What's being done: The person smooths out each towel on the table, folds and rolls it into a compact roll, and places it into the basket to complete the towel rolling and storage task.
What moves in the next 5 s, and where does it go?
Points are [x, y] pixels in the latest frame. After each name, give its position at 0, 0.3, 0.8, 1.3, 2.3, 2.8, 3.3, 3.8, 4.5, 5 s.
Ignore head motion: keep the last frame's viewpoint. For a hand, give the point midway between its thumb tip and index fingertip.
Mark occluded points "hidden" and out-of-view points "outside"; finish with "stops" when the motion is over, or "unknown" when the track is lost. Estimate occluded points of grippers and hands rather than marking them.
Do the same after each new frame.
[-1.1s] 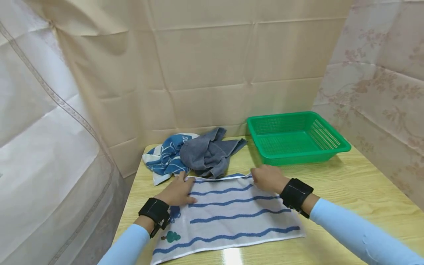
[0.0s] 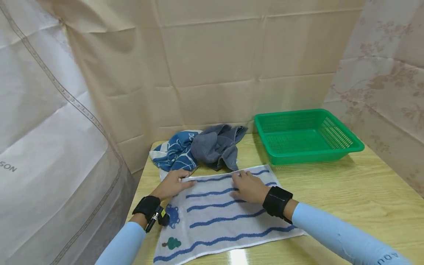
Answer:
blue, green and white striped towel: [227, 213] [232, 213] [233, 209] [230, 208] [242, 201] [238, 205] [221, 209] [228, 212] [228, 217] [229, 218]
left hand: [189, 182] [184, 187] [176, 182] [169, 184] [197, 164] [207, 183] [189, 187] [215, 159] [217, 182] [231, 174]
right hand: [234, 186] [250, 190] [187, 246] [160, 256] [229, 218] [228, 232] [209, 239] [244, 219] [259, 228] [260, 222]

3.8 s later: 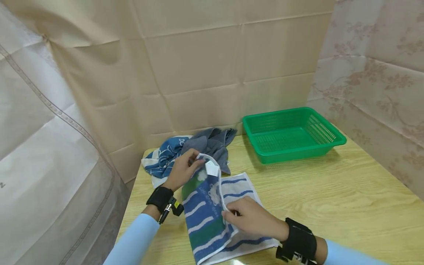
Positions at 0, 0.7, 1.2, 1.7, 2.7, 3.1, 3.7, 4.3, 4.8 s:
blue, green and white striped towel: [217, 212] [220, 217] [221, 218] [229, 217] [226, 207] [226, 209] [222, 205] [239, 215] [237, 213]
left hand: [203, 161] [208, 184] [221, 175] [228, 180] [194, 184] [192, 188] [190, 174] [236, 180] [225, 176]
right hand: [231, 218] [249, 226] [249, 220] [273, 226] [201, 240] [196, 259] [215, 246] [268, 239] [254, 225]

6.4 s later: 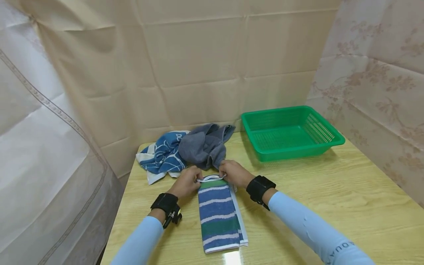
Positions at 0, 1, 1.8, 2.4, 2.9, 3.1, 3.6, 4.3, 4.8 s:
blue, green and white striped towel: [220, 213] [220, 212] [217, 207] [217, 208] [217, 207] [217, 207] [214, 201] [215, 204] [213, 206]

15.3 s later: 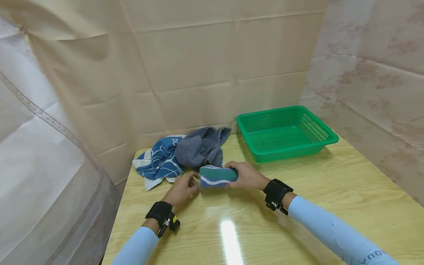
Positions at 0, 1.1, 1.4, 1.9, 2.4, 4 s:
blue, green and white striped towel: [217, 177] [262, 134] [261, 132] [264, 128] [257, 131] hidden
left hand: [202, 182] [261, 155] stops
right hand: [226, 178] [269, 141] [269, 138] [272, 135] [265, 141] unknown

